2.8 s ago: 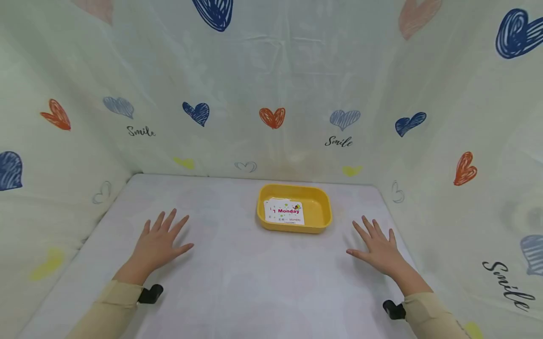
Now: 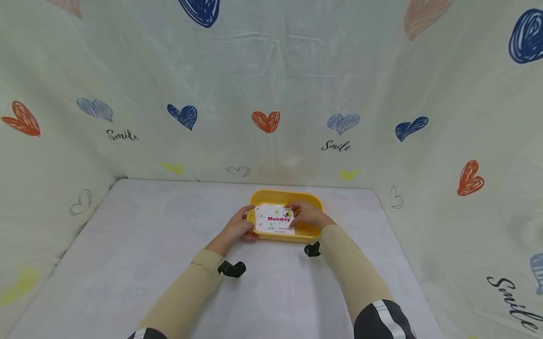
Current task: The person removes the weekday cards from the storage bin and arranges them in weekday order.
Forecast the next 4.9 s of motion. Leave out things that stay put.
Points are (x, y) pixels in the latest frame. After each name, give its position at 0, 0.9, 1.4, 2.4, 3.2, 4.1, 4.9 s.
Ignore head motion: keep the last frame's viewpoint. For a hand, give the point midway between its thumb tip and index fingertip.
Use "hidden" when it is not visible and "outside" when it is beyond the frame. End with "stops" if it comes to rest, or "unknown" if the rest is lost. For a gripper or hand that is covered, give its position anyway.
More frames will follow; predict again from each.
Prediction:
yellow plastic storage bin: (286, 216) (280, 213) (280, 216) (281, 217) (278, 216) (260, 210) (257, 208)
white Monday card: (278, 220) (263, 219) (264, 221) (265, 221) (261, 217) (275, 207) (297, 197)
left hand: (251, 217) (244, 218) (245, 220) (246, 219) (243, 219) (223, 213) (220, 211)
right hand: (284, 218) (272, 219) (272, 218) (275, 221) (273, 217) (285, 205) (309, 199)

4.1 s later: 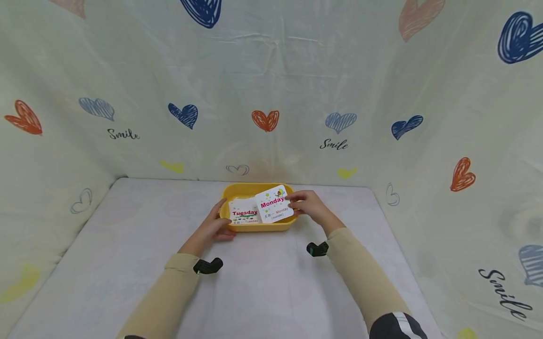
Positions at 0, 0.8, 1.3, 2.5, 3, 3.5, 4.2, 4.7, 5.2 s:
white Monday card: (274, 204) (296, 195) (311, 191) (308, 201) stops
right hand: (284, 203) (307, 197) (323, 194) (318, 205) (319, 201) (299, 195) (265, 200) (253, 205) (249, 208)

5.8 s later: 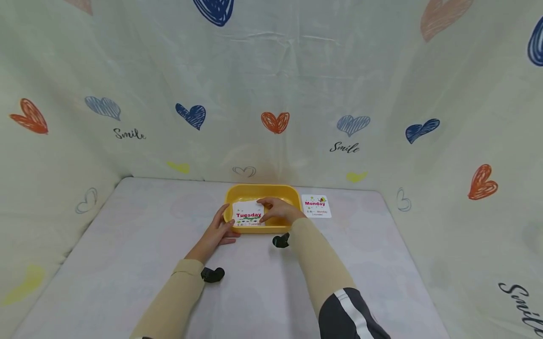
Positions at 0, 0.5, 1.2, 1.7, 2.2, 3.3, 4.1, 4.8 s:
white Tuesday card: (249, 215) (249, 214) (251, 212) (257, 209) (264, 206) (294, 200) (321, 202) (336, 204)
right hand: (254, 213) (257, 211) (258, 205) (264, 201) (271, 194) (304, 188) (327, 196) (342, 204)

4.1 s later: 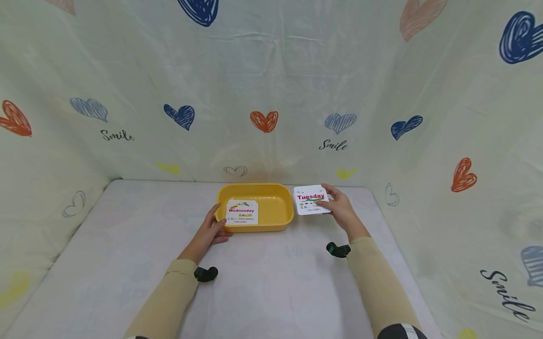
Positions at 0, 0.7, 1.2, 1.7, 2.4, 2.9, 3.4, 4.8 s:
white Tuesday card: (311, 200) (327, 201) (334, 206) (337, 206) stops
right hand: (317, 193) (333, 201) (340, 206) (344, 209) (346, 209) (345, 209) (347, 210) (299, 195)

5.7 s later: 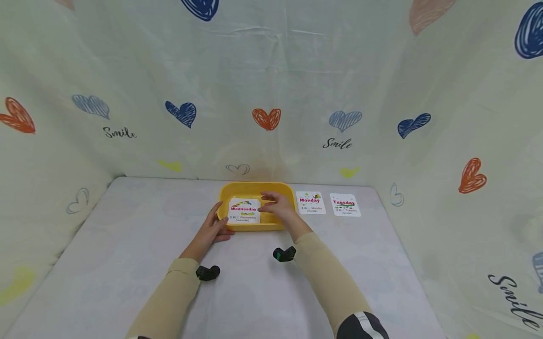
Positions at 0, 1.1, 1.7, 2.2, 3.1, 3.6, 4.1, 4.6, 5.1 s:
white Wednesday card: (244, 211) (243, 212) (243, 212) (243, 210) (256, 208) (268, 200) (281, 205) (300, 212) (311, 224)
right hand: (257, 201) (247, 211) (250, 208) (247, 205) (263, 199) (278, 192) (293, 194) (306, 201) (317, 215)

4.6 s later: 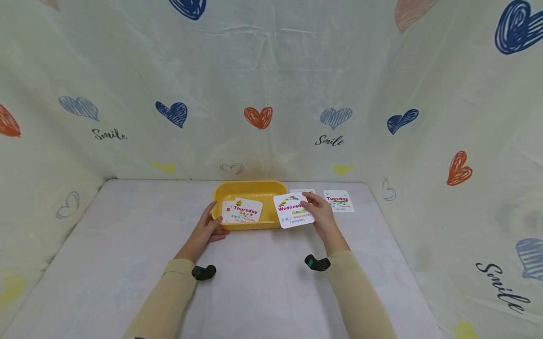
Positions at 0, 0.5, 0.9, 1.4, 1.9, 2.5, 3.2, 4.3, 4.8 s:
white Wednesday card: (294, 210) (305, 221) (310, 224) (311, 227) stops
right hand: (300, 198) (311, 212) (315, 217) (316, 218) (317, 221) (316, 223) (317, 223) (266, 206) (255, 208)

